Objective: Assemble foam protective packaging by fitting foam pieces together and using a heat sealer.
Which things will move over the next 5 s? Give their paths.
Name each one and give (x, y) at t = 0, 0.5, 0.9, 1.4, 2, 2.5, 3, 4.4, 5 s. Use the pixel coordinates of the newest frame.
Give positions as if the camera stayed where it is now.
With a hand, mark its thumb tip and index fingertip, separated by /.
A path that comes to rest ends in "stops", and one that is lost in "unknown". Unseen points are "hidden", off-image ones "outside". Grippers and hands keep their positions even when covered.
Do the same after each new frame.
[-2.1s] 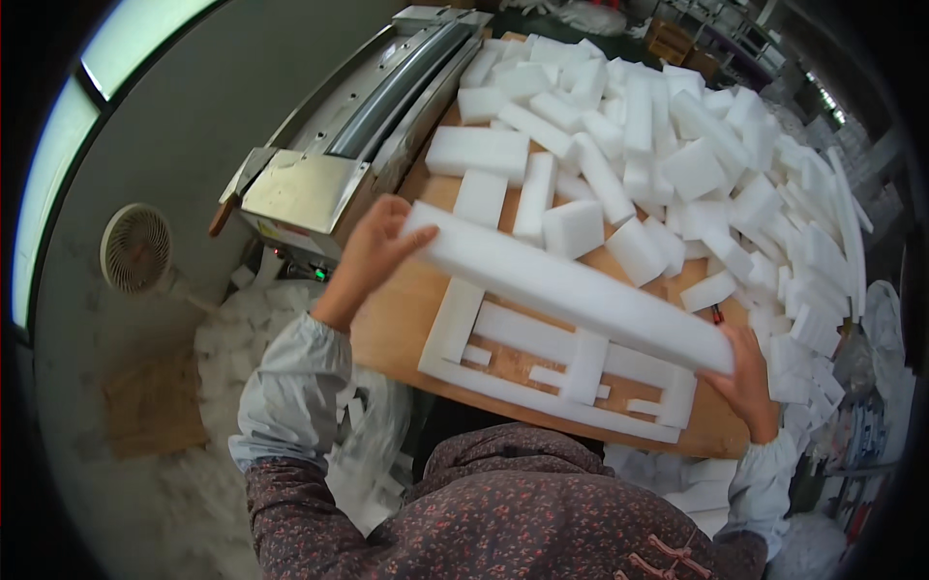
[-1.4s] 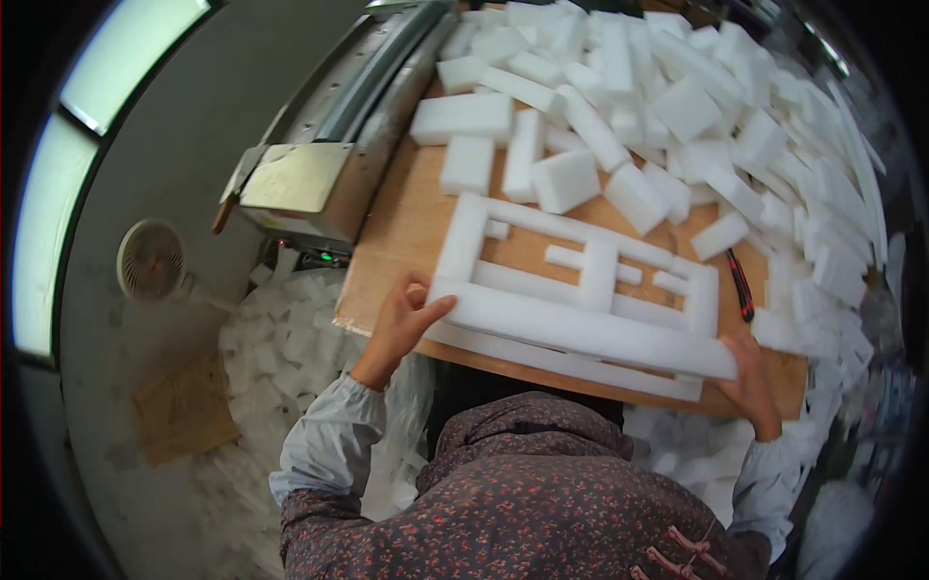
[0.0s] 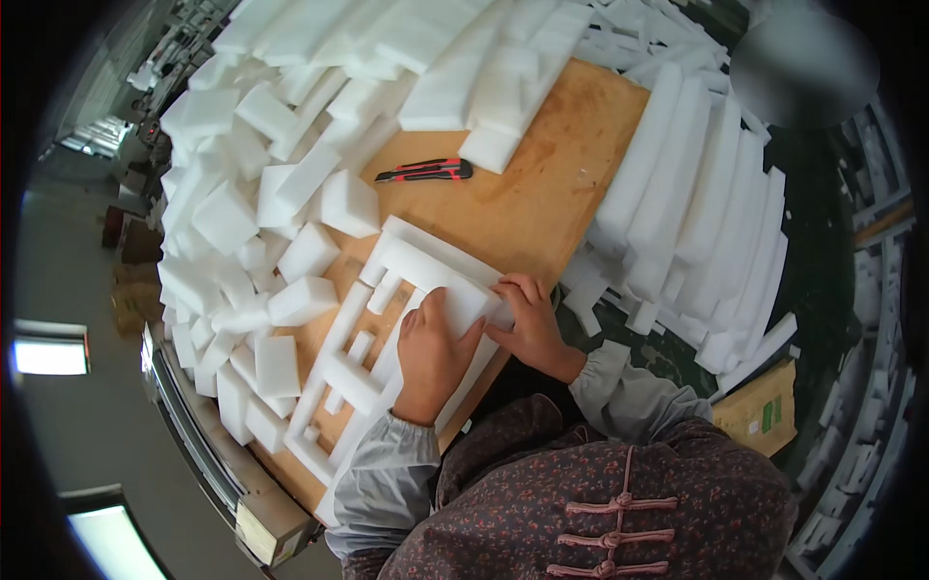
left hand: (481, 324)/(447, 287) (481, 318)/(445, 289) (436, 377)/(386, 321) (410, 429)/(382, 399) (426, 424)/(382, 424) (391, 474)/(353, 457) (392, 500)/(358, 490) (413, 436)/(371, 417) (353, 449)/(309, 436)
right hand: (490, 326)/(500, 287) (493, 325)/(502, 288) (510, 335)/(514, 317) (426, 414)/(422, 420) (417, 421)/(384, 396) (463, 384)/(428, 342) (490, 342)/(465, 310) (400, 426)/(369, 395) (428, 29)/outside

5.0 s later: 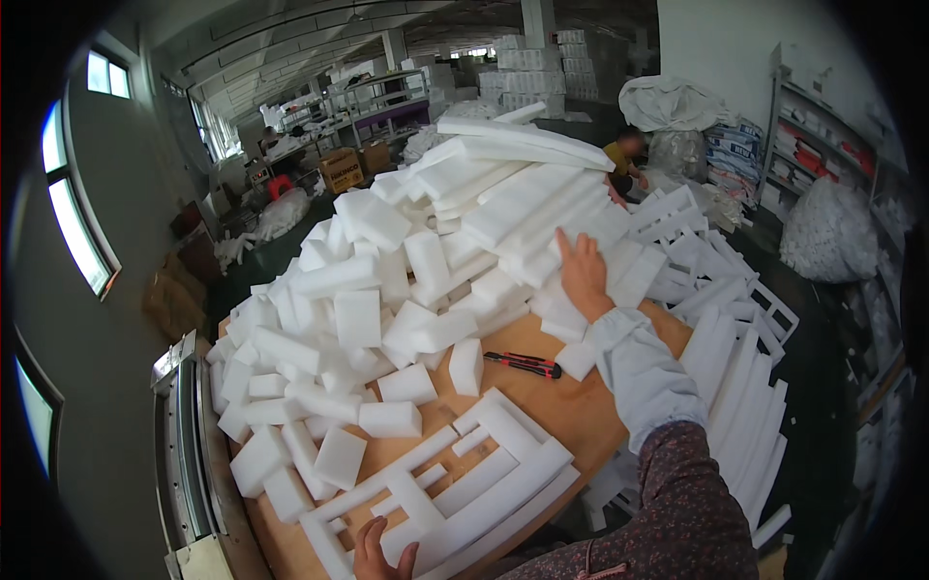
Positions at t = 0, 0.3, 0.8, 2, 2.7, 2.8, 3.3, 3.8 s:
long white foam strip: (569, 232) (618, 121) (226, 446) (191, 515) (209, 481) (187, 494) (153, 537) (217, 495)
left hand: (413, 544)/(383, 519) (384, 527)/(351, 503) (156, 494)/(116, 461) (144, 549)/(140, 536) (168, 519)/(159, 504) (145, 533)/(137, 520) unknown
right hand: (571, 259)/(562, 227) (645, 200)/(646, 147) (377, 382)/(369, 354) (248, 478)/(219, 481) (292, 430)/(256, 430) (255, 455)/(222, 454) (191, 503)/(170, 504) (283, 458)/(248, 461)

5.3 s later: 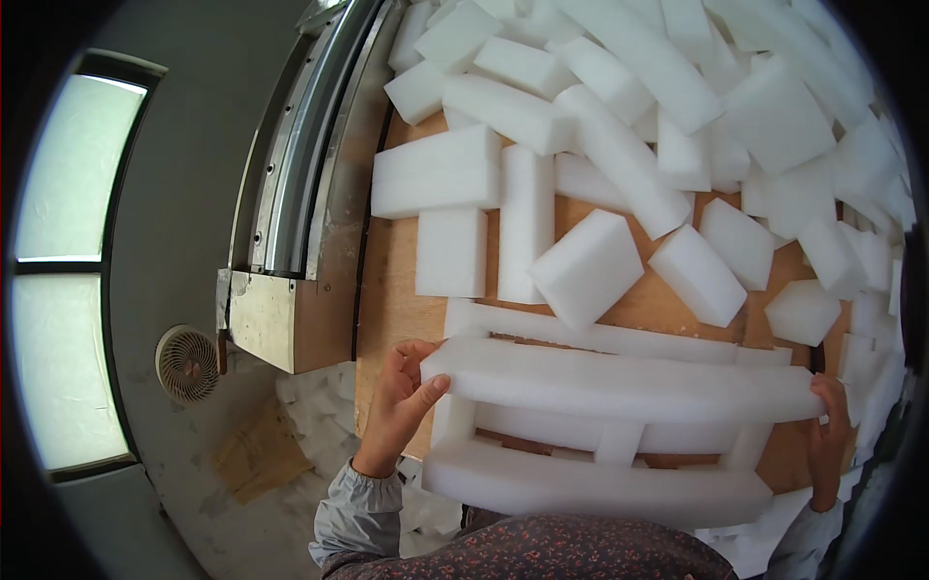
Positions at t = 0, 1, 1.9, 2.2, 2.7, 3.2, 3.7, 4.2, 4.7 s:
long white foam strip: (624, 387) (632, 397) (644, 401) (645, 397) (643, 377) (639, 344) (633, 330) stops
left hand: (449, 375)/(437, 349) (442, 361)/(429, 339) (429, 361)/(422, 341) (429, 357)/(424, 339) (438, 346)/(434, 329) (438, 333)/(428, 306) (620, 364)/(624, 329) (618, 355)/(617, 335) (486, 339)/(470, 306)
right hand: (814, 412)/(818, 392) (801, 429)/(802, 402) (797, 434)/(793, 402) (796, 426)/(792, 395) (791, 403)/(786, 383) (783, 385)/(771, 385) (623, 373)/(640, 332) (622, 372)/(645, 341) (736, 392)/(771, 354)

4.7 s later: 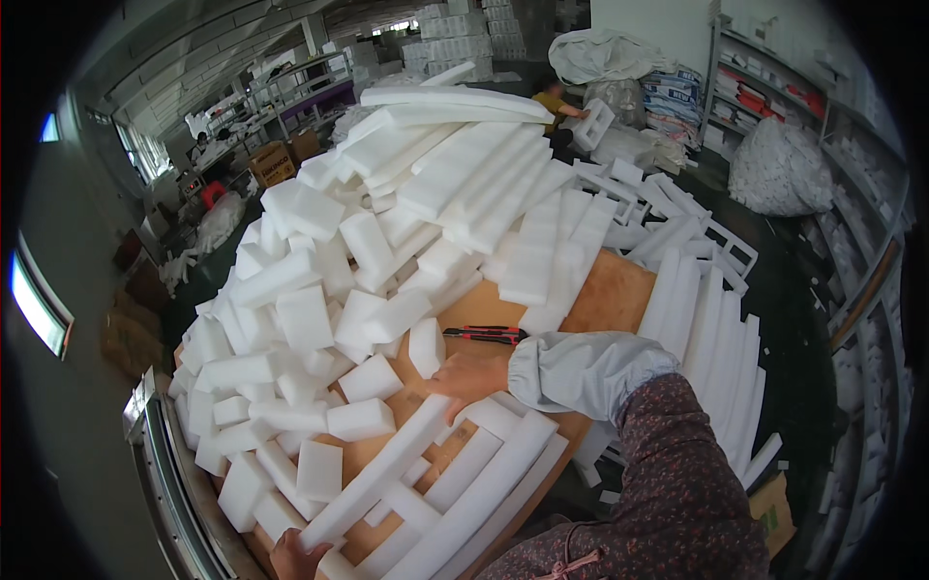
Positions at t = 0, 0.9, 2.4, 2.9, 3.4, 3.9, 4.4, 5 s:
white foam block: (360, 419) (360, 419) (360, 419) (360, 419) (374, 410) (213, 506) (199, 553) (196, 560)
left hand: (327, 545)/(305, 537) (327, 541)/(302, 537) (343, 547)/(312, 545) (338, 544)/(308, 539) outside (324, 579)/(322, 576) stops
right hand: (453, 425)/(441, 388) (450, 421)/(446, 387) (458, 420)/(456, 387) (455, 413)/(452, 382) (392, 412)/(378, 377) (227, 505)/(195, 474) (214, 548)/(182, 541) (210, 558)/(180, 550)

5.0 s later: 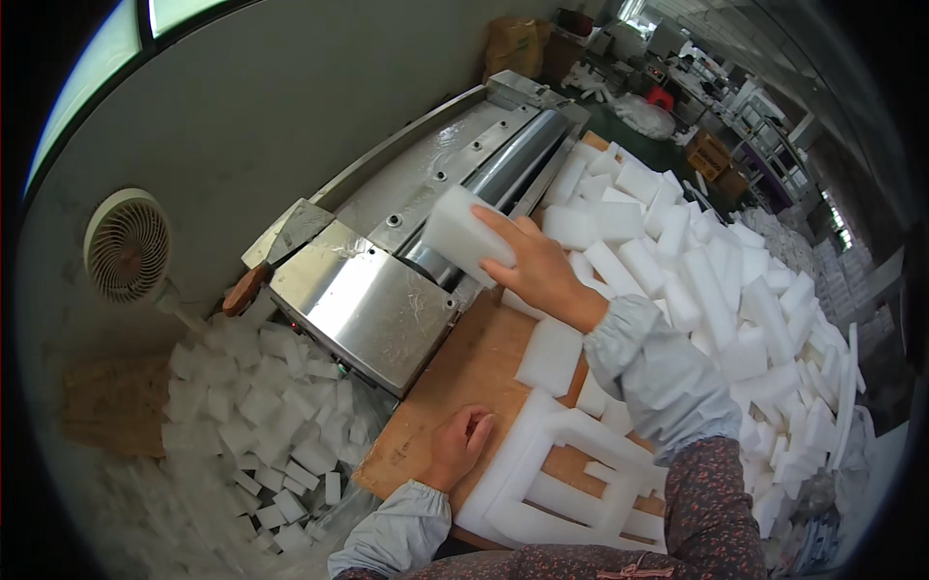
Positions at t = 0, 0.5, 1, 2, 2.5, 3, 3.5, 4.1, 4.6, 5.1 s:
white foam block: (470, 235) (474, 237) (499, 266) (737, 530) (707, 526) (699, 520) (699, 520) (695, 519) (695, 529) (695, 529)
left hand: (489, 417)/(485, 410) (494, 417)/(489, 412) (484, 412)/(481, 411) (698, 501)/(713, 480) (694, 493)/(703, 477) (715, 495)/(717, 481) (708, 512)/(708, 491) (705, 513)/(698, 494) (692, 479)/(704, 455) (504, 413)/(504, 407)
right hand: (489, 264)/(483, 209) (451, 212)/(454, 192) (490, 247)/(486, 230) (720, 543)/(755, 522) (693, 537)/(721, 513) (684, 530)/(718, 505) (689, 518)/(723, 495) (689, 516)/(721, 492) (704, 514)/(728, 490) (656, 368)/(661, 351)

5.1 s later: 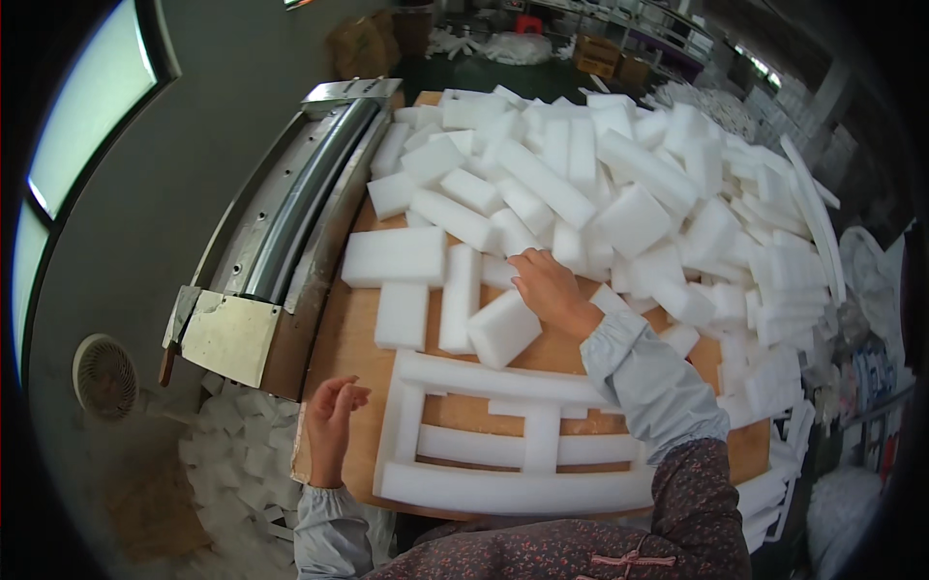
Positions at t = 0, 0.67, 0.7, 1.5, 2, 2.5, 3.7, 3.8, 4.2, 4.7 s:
white foam block: (402, 315) (402, 315) (402, 315) (445, 308) (395, 306) stops
medium-length white foam bar: (546, 184) (546, 184) (546, 184) (546, 184) (543, 143) (608, 131) (549, 233) (545, 236) (534, 224) (534, 224)
white foam block: (433, 159) (433, 159) (433, 159) (433, 159) (433, 159) (443, 177) (479, 281) stops
white foam block: (393, 194) (393, 194) (393, 194) (393, 194) (393, 194) (393, 194) (398, 197) (393, 203) (443, 183) (392, 206)
left hand: (349, 384)/(356, 379) (356, 372)/(363, 368) (358, 369)/(364, 366) (431, 321)/(415, 308) (424, 208)/(411, 188) (436, 187)/(429, 180) (456, 213)/(454, 194) (451, 209)/(447, 188) (434, 169)/(431, 155) (345, 364)/(330, 335)
right hand: (519, 281)/(515, 262) (473, 253)/(470, 243) (472, 253)/(468, 242) (490, 250)/(485, 211) (582, 179)/(576, 142) (642, 175)/(641, 137) (593, 216)/(561, 179) (594, 220)/(563, 186) (574, 210)/(555, 166) (404, 222)/(409, 197)

